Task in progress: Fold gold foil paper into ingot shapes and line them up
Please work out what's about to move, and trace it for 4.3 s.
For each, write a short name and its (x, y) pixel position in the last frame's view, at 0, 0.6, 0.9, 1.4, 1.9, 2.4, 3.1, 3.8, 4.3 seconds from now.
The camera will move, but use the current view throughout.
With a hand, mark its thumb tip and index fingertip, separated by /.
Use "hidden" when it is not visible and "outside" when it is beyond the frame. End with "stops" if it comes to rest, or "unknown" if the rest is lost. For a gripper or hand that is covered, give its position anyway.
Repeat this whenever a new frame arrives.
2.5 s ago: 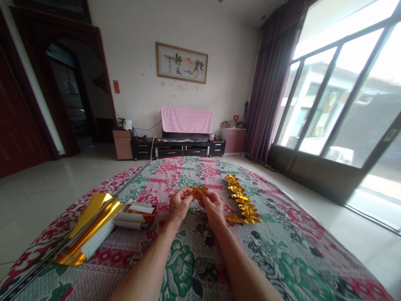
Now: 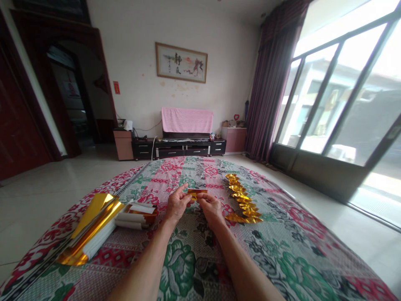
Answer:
left hand: (193, 195)/(188, 184) (195, 198)/(196, 198) (195, 198)/(195, 199) (194, 198)/(195, 200) (195, 198)/(195, 199) (194, 197)/(193, 201) (194, 200)/(195, 199) (191, 202)/(194, 197) (194, 196)/(193, 188)
right hand: (198, 197)/(197, 196) (200, 196)/(200, 195) (200, 197)/(200, 195) (200, 196)/(200, 192) (198, 198)/(199, 193) (200, 195)/(204, 187) (207, 190)/(203, 189) (201, 199)/(197, 193) (200, 200)/(198, 191)

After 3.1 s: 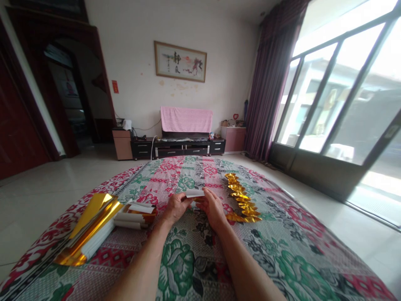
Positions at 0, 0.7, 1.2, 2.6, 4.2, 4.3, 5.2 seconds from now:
left hand: (194, 199)/(194, 198) (190, 201)/(194, 196) (193, 196)/(192, 187) (189, 195)/(188, 194) (191, 196)/(191, 195) (191, 198)/(191, 196) (193, 202)/(193, 205)
right hand: (206, 190)/(202, 188) (200, 198)/(196, 192) (200, 199)/(197, 190) (197, 196)/(197, 192) (198, 197)/(198, 194) (200, 198)/(200, 193) (201, 202)/(200, 195)

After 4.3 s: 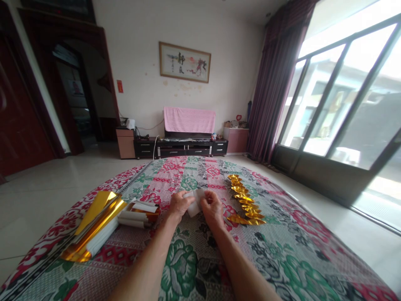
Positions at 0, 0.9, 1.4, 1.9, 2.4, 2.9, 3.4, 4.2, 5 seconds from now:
left hand: (194, 198)/(194, 196) (196, 202)/(196, 205) (195, 203)/(196, 207) (193, 204)/(197, 202) (192, 204)/(197, 204) (189, 204)/(197, 203) (185, 202)/(192, 198) (192, 203)/(196, 206) (193, 205)/(196, 206)
right hand: (203, 199)/(203, 194) (204, 203)/(203, 196) (202, 203)/(201, 195) (200, 208)/(195, 201) (201, 207)/(196, 204) (200, 207)/(196, 204) (199, 207)/(194, 209) (198, 207)/(192, 206) (200, 210)/(194, 212)

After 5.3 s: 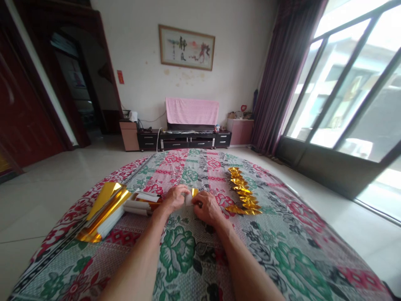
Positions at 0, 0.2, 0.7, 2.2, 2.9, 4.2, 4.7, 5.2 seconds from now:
left hand: (181, 197)/(191, 195) (179, 200)/(191, 196) (186, 198)/(191, 198) (179, 201)/(190, 197) (187, 199)/(191, 200) (191, 199)/(192, 200) stops
right hand: (198, 207)/(192, 205) (197, 207)/(191, 205) (197, 208)/(191, 204) (193, 203)/(189, 201) (197, 198)/(191, 201) (196, 202)/(191, 199) stops

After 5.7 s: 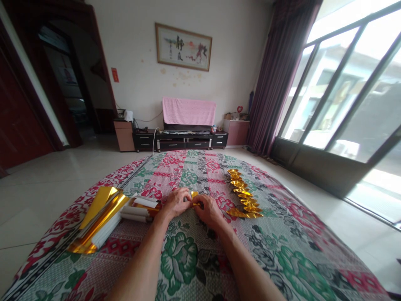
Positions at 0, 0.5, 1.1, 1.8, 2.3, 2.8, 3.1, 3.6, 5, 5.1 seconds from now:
left hand: (192, 203)/(191, 203) (192, 203)/(191, 203) (190, 203)/(190, 203) (189, 200)/(190, 198) (180, 196)/(187, 193) (191, 203)/(192, 202) (192, 202)/(194, 202) (190, 202)/(191, 196) (186, 200)/(188, 198) (187, 201)/(189, 197)

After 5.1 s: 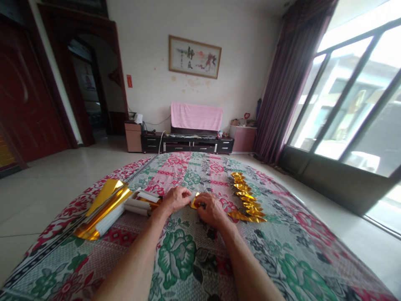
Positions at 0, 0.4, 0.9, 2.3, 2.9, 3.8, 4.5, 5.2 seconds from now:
left hand: (188, 199)/(191, 196) (190, 201)/(192, 204) (192, 204)/(193, 204) (192, 206)/(193, 204) (191, 198)/(194, 198) stops
right hand: (202, 208)/(194, 207) (202, 208)/(194, 209) (202, 209)/(193, 210) (200, 195)/(198, 193) (202, 193)/(199, 194) (204, 192)/(203, 185) (198, 206)/(191, 205) (195, 203)/(193, 204)

